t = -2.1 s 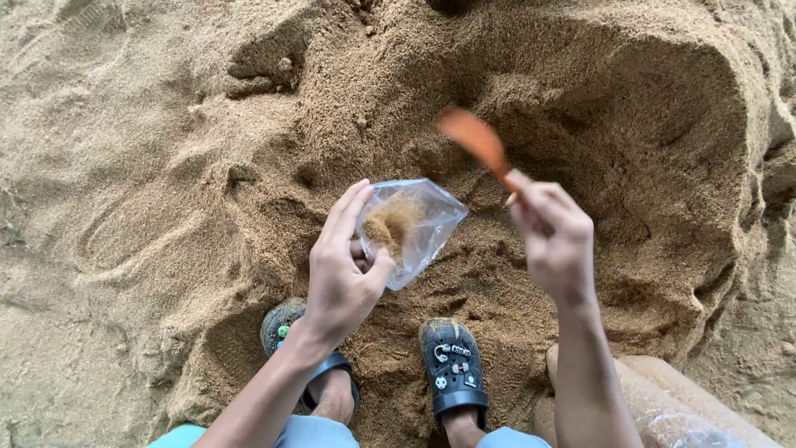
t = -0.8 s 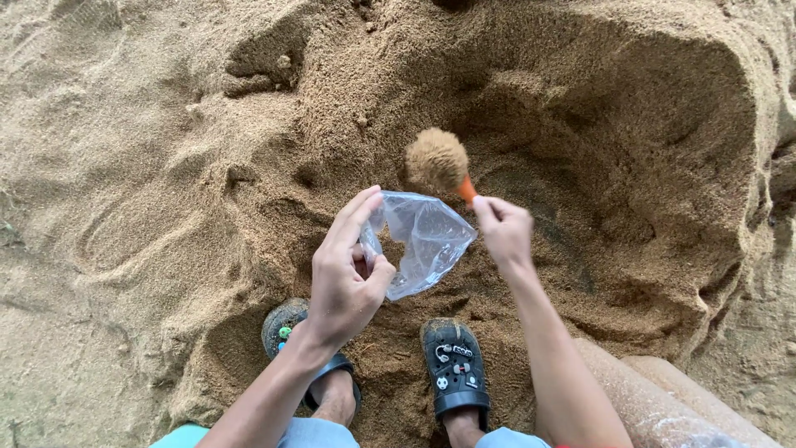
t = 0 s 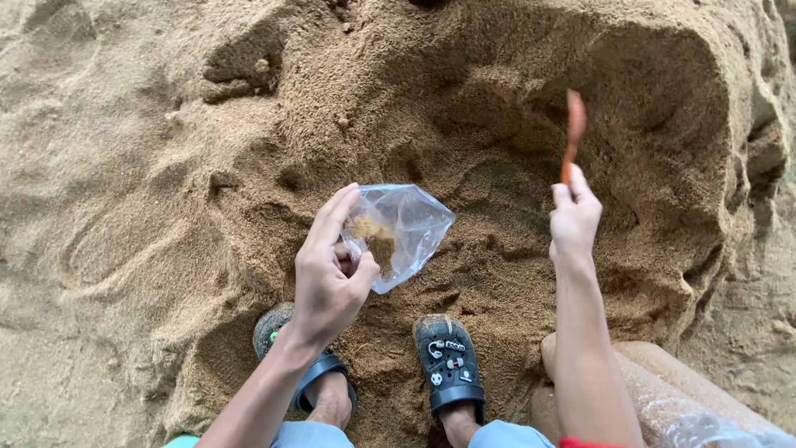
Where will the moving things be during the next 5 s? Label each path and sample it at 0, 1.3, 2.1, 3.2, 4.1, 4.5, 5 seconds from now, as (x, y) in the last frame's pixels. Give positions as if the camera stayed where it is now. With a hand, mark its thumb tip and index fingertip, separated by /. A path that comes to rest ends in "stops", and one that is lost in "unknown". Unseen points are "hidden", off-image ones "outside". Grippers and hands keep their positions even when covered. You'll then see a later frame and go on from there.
orange plastic scoop: (573, 138) (498, 158) (439, 209) (447, 163) (441, 212) (520, 141) (434, 192)
clear plastic bag: (396, 236) (413, 239) (402, 243) (409, 224) (394, 242) (393, 233) (404, 240)
left hand: (365, 260)/(356, 195) (380, 263)/(382, 198) (376, 256)/(367, 191) (377, 249)/(378, 185) (375, 258)/(358, 190) (371, 261)/(356, 194) (380, 265)/(372, 198)
right hand: (562, 187)/(572, 167) (503, 187)/(490, 190) (484, 231)/(470, 224) (470, 177)/(459, 179) (480, 238)/(475, 232) (539, 180)/(529, 171) (447, 217)/(440, 216)

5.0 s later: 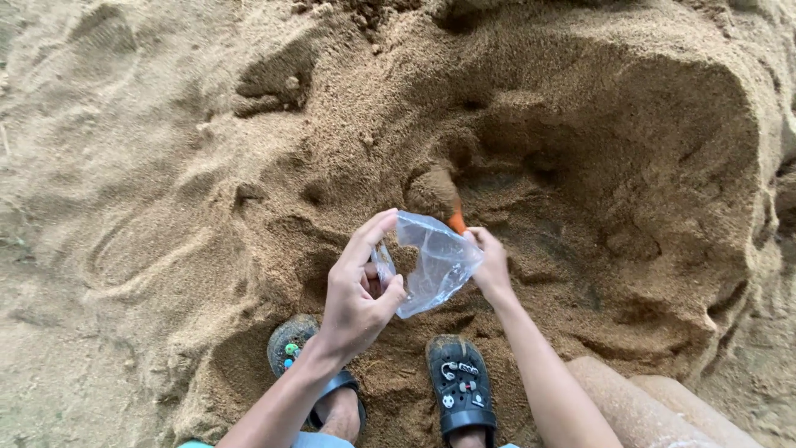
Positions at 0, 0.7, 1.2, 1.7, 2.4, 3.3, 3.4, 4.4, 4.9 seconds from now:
orange plastic scoop: (450, 210) (466, 230) (566, 163) (480, 179) (486, 180) (564, 200) (476, 194) (475, 201) (448, 212)
left hand: (398, 284)/(394, 217) (390, 280)/(380, 211) (388, 282)/(378, 213) (392, 286)/(385, 220) (387, 285)/(377, 218) (392, 287)/(379, 220) (395, 287)/(382, 220) (395, 289)/(382, 222) (391, 278)/(365, 217)
right hand: (463, 236)/(456, 235) (493, 253)/(488, 249) (553, 213)/(563, 188) (495, 217)/(489, 205) (517, 206)/(503, 214) (540, 252)/(552, 231) (487, 248)/(488, 226) (509, 229)/(495, 229) (504, 253)/(491, 239)

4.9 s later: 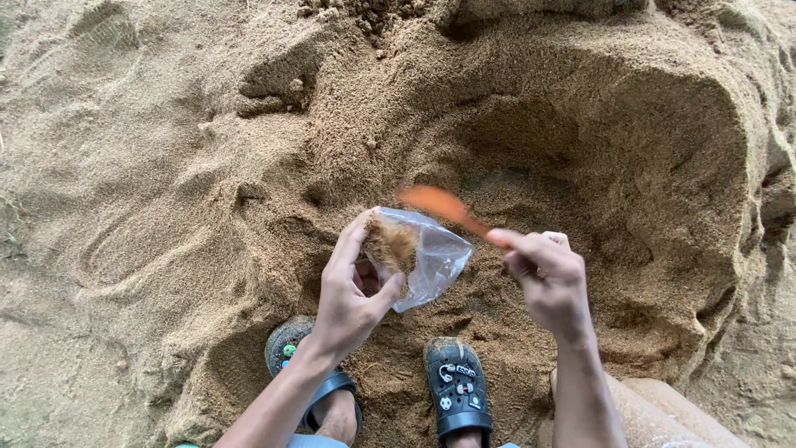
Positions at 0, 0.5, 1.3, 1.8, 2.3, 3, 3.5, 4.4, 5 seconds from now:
orange plastic scoop: (453, 212) (469, 212) (473, 220) (523, 170) (433, 228) (471, 220) (511, 157) (461, 198) (494, 212)
clear plastic bag: (414, 256) (417, 260) (419, 261) (416, 261) (419, 262) (414, 262) (412, 260) (396, 256) (392, 250)
left hand: (397, 275)/(372, 214) (405, 282)/(384, 218) (399, 283)/(382, 219) (399, 285)/(384, 218) (400, 283)/(388, 219) (394, 281)/(379, 219) (397, 280)/(380, 218) (379, 275)/(390, 228) (397, 274)/(386, 241)
right hand: (507, 252)/(495, 239) (469, 263)/(462, 244) (520, 253)/(502, 257) (531, 211)/(521, 202) (437, 238)/(427, 245) (513, 252)/(498, 248) (513, 199)/(512, 181) (490, 225)/(475, 229) (537, 252)/(514, 251)

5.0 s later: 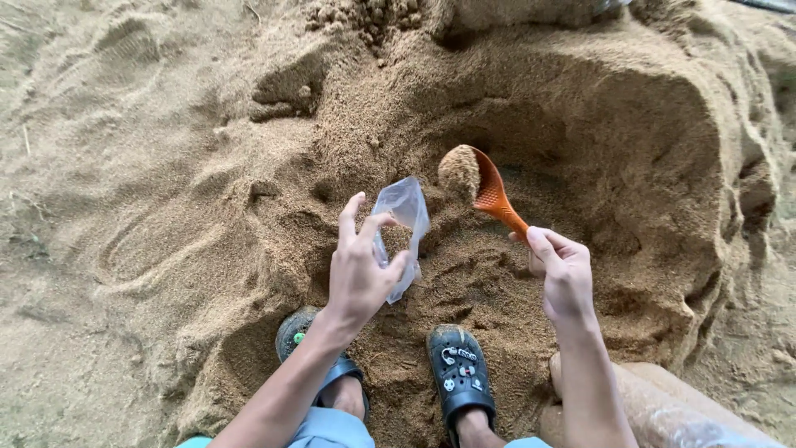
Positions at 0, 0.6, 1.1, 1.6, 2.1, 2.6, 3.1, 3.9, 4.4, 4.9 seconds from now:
orange plastic scoop: (491, 197) (451, 236) (483, 224) (451, 210) (475, 228) (489, 188) (430, 219) (471, 220) (489, 208) (603, 221)
clear plastic bag: (399, 234) (410, 248) (404, 236) (408, 240) (405, 248) (399, 236) (382, 247) (401, 255) (384, 253) (382, 244)
left hand: (404, 256)/(393, 225) (445, 282)/(385, 207) (442, 282)/(420, 286) (457, 318)/(442, 307) (458, 342)/(431, 322) (434, 286)/(424, 273) (380, 249)/(370, 233) (365, 269)/(373, 218) (356, 264)/(359, 219) (364, 283)/(384, 270)
right hand: (532, 231)/(511, 232) (504, 284)/(494, 270) (493, 260)/(488, 252) (471, 236)/(465, 244) (512, 250)/(502, 249) (511, 222)/(503, 214) (451, 242)/(441, 235) (503, 239)/(493, 239) (514, 244)/(506, 230) (638, 295)/(629, 264)

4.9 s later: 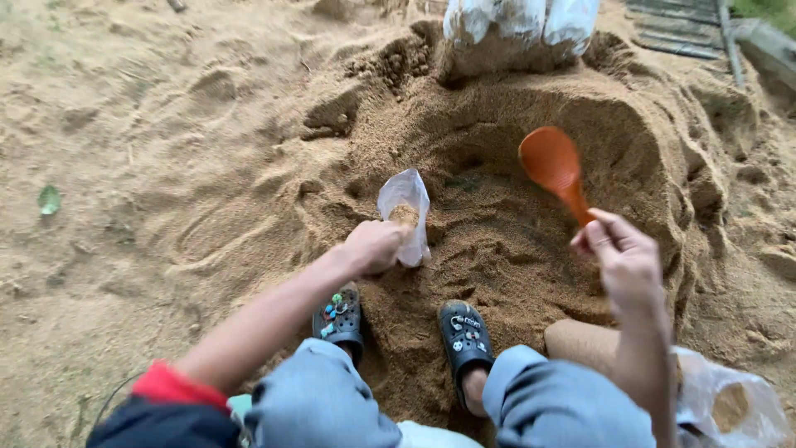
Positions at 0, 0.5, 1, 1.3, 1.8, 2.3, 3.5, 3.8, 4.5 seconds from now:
orange plastic scoop: (563, 182) (570, 289) (484, 269) (469, 283) (449, 298) (414, 273) (460, 221) (468, 235) (408, 259)
clear plastic bag: (405, 215) (414, 232) (403, 236) (399, 271) (392, 271) (377, 292) (370, 280) stops
left hand: (391, 243)/(406, 237) (411, 285)/(398, 250) (394, 254)/(397, 253) (387, 281)/(395, 281) (396, 309)/(387, 298) (391, 337)/(402, 314) (350, 254)/(331, 258) (361, 248)/(335, 252) (371, 234)/(349, 240)
right hand: (591, 231)/(584, 213) (596, 366)/(584, 329) (486, 321)/(481, 304) (469, 329)/(466, 316) (456, 328)/(451, 324) (421, 307)/(418, 298) (474, 265)/(470, 244) (466, 269)/(469, 252) (423, 277)/(420, 276)

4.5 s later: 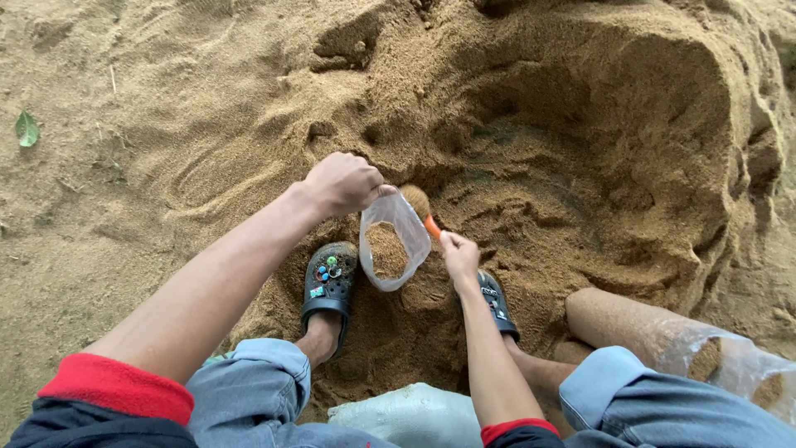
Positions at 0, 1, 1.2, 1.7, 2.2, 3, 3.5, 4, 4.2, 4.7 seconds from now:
orange plastic scoop: (425, 218) (403, 233) (411, 247) (434, 267) (434, 241) (488, 178) (424, 220) (428, 195) (444, 192) (445, 172)
clear plastic bag: (392, 243) (387, 227) (388, 239) (424, 268) (423, 246) (397, 233) (393, 233) (399, 223) (394, 222) (383, 216)
left hand: (391, 193)/(366, 199) (369, 185)/(356, 179) (345, 215)/(338, 211) (392, 247)/(390, 244) (386, 227)/(376, 226) (337, 224)/(366, 192) (359, 226)/(372, 212) (353, 226)/(382, 204) (341, 218)/(380, 192) (343, 228)/(379, 180)
right hand: (441, 238)/(438, 236) (441, 261)/(432, 250) (437, 272)/(437, 266) (451, 281)/(456, 279) (460, 256)/(467, 265) (520, 211)/(509, 223) (436, 239)/(432, 241) (443, 221)/(444, 230) (469, 213)/(472, 226) (478, 201)/(476, 194)

